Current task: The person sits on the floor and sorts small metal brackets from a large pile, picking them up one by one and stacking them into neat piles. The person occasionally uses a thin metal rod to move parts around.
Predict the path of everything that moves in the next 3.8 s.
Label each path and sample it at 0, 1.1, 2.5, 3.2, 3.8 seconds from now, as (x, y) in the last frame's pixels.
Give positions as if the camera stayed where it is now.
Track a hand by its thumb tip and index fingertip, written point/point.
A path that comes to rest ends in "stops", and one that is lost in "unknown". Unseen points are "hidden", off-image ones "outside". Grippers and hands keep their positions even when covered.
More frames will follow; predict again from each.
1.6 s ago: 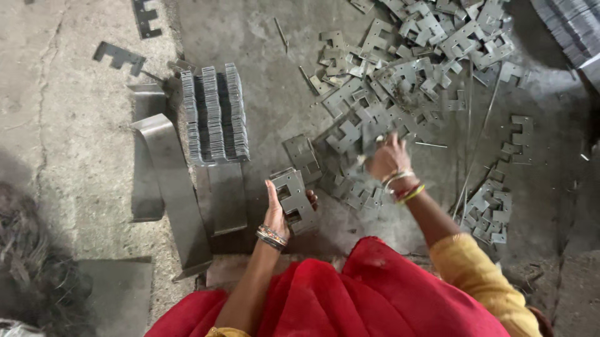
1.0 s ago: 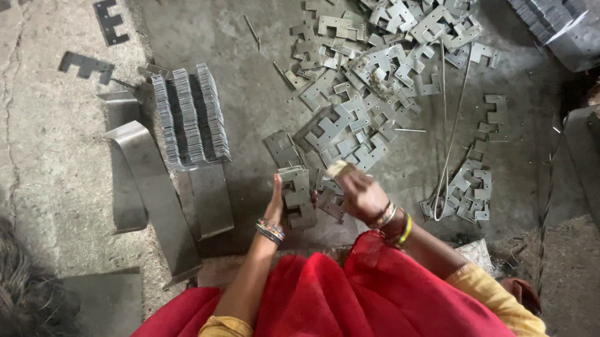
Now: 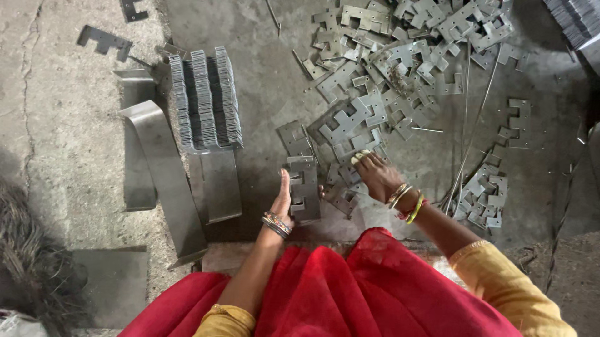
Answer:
stack of E-shaped metal plates: (303, 188) (300, 188) (367, 189) (330, 184) (233, 161)
thin bent metal rod: (473, 131) (473, 131) (473, 131) (473, 131) (483, 114)
left hand: (280, 169)/(312, 175) (289, 171)/(309, 176) (350, 170)/(357, 152) (324, 198)/(322, 169) (228, 173)/(226, 152)
right hand: (370, 178)/(354, 159) (352, 192)/(358, 180) (383, 200)/(392, 174) (435, 186)/(457, 169) (449, 178)/(456, 176)

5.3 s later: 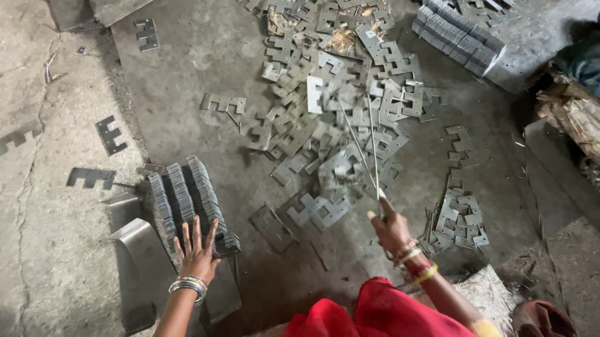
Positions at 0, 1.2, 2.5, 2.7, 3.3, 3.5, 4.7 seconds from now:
thin bent metal rod: (364, 148) (414, 71) (335, 105) (348, 136) (347, 7) (352, 28) (360, 99)
pile of loose metal plates: (333, 126) (330, 124) (319, 133) (317, 143) (316, 127) stops
left hand: (218, 262)/(215, 220) (218, 258)/(215, 215) (213, 257)/(213, 216) (215, 256)/(214, 216) (222, 258)/(222, 218) (222, 258)/(220, 218) (225, 249)/(223, 210)
right hand: (371, 214)/(381, 194) (402, 115)/(414, 100) (352, 163)/(357, 150) (375, 198)/(379, 179) (348, 50)/(357, 44) (353, 74)/(362, 65) (375, 129)/(379, 109)

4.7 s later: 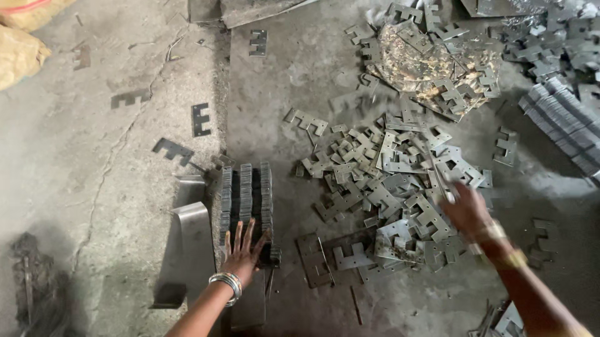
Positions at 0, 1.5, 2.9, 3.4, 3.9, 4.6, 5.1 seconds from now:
thin bent metal rod: (434, 167) (478, 264) (485, 281) stops
pile of loose metal plates: (394, 183) (446, 258) stops
left hand: (256, 267)/(268, 229) (245, 285)/(234, 240) outside outside/(412, 324) outside/(410, 331) (388, 327)/(383, 304) (388, 318)/(382, 303)
right hand: (440, 200)/(448, 181) (479, 284)/(481, 259) outside outside outside outside outside

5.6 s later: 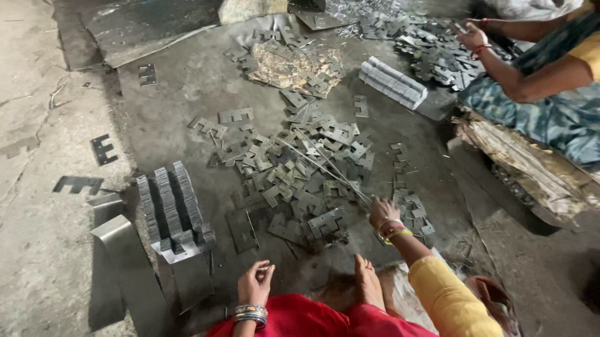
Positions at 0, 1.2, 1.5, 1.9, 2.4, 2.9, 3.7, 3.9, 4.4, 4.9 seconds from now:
thin bent metal rod: (330, 172) (345, 169) (291, 153) (294, 170) (280, 143) (314, 186) (395, 184) (401, 188) stops
handful of E-shaped metal plates: hidden hidden hidden hidden hidden hidden hidden (235, 228) (246, 233) (282, 231)
left hand: (272, 266)/(268, 264) (264, 272)/(260, 270) (259, 276)/(255, 273) (257, 275)/(254, 274) (265, 272)/(261, 271) (266, 269)/(262, 268) (248, 232)/(229, 225) (250, 234)/(225, 228) (242, 233)/(241, 232) (264, 219)/(280, 220)
right hand: (372, 215)/(377, 199) (353, 217)/(364, 205) (311, 183)/(316, 170) (322, 210)/(322, 197) (299, 175)/(301, 165) (337, 206)/(333, 196) (426, 224)/(434, 220) (410, 221)/(414, 201) (363, 192)/(354, 178) (319, 207)/(317, 196)

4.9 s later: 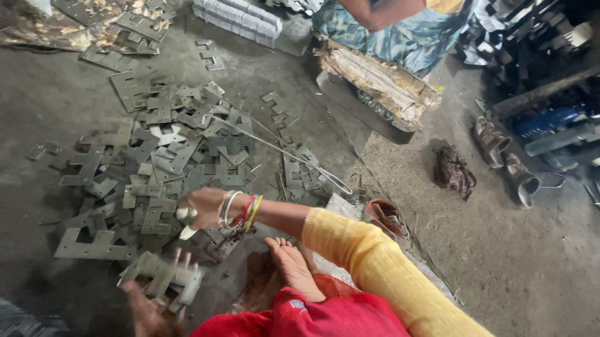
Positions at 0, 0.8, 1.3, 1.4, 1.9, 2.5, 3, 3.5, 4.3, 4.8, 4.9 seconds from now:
handful of E-shaped metal plates: (164, 279) (147, 314) (154, 319) (157, 318) (159, 316) (163, 316) (168, 317) (169, 314) (167, 302) (146, 325) (148, 320)
left hand: (127, 286)/(152, 263) (145, 312)/(153, 295) (137, 317)/(158, 296) (144, 317)/(158, 297) (124, 325)/(157, 294) (122, 327)/(160, 294) (123, 329)/(165, 293) (121, 328)/(162, 294) (129, 327)/(139, 306) outside/(127, 316) outside/(126, 319)
right hand: (200, 223)/(189, 208) (228, 207)/(215, 191) (239, 246)/(209, 240) (238, 243)/(212, 235) (243, 254)/(221, 249) (242, 237)/(227, 218) (224, 230)/(204, 219) (213, 246)/(199, 243) (203, 276)/(182, 266) (218, 259)/(210, 250) (217, 259)/(207, 249)

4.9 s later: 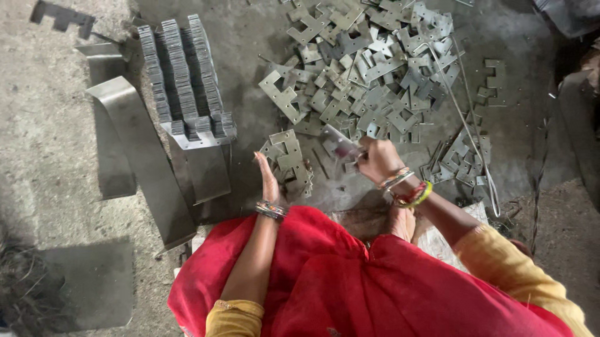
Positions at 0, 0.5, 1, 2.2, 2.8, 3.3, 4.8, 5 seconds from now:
handful of E-shaped metal plates: (288, 163) (299, 170) (311, 168) (306, 172) (305, 170) (302, 171) (297, 175) (294, 178)
left hand: (256, 158)/(272, 150) (265, 156)/(294, 151) (285, 160)/(301, 158) (295, 158)/(318, 165) (297, 161)/(314, 161) (291, 160)/(313, 161) (290, 165)/(307, 169) (284, 167)/(306, 170)
right hand: (361, 163)/(360, 151) (372, 139)/(384, 114) (367, 154)/(369, 141) (393, 142)/(396, 124) (364, 148)/(385, 132) (366, 146)/(389, 126) (377, 87)/(367, 62) (378, 84)/(361, 56)

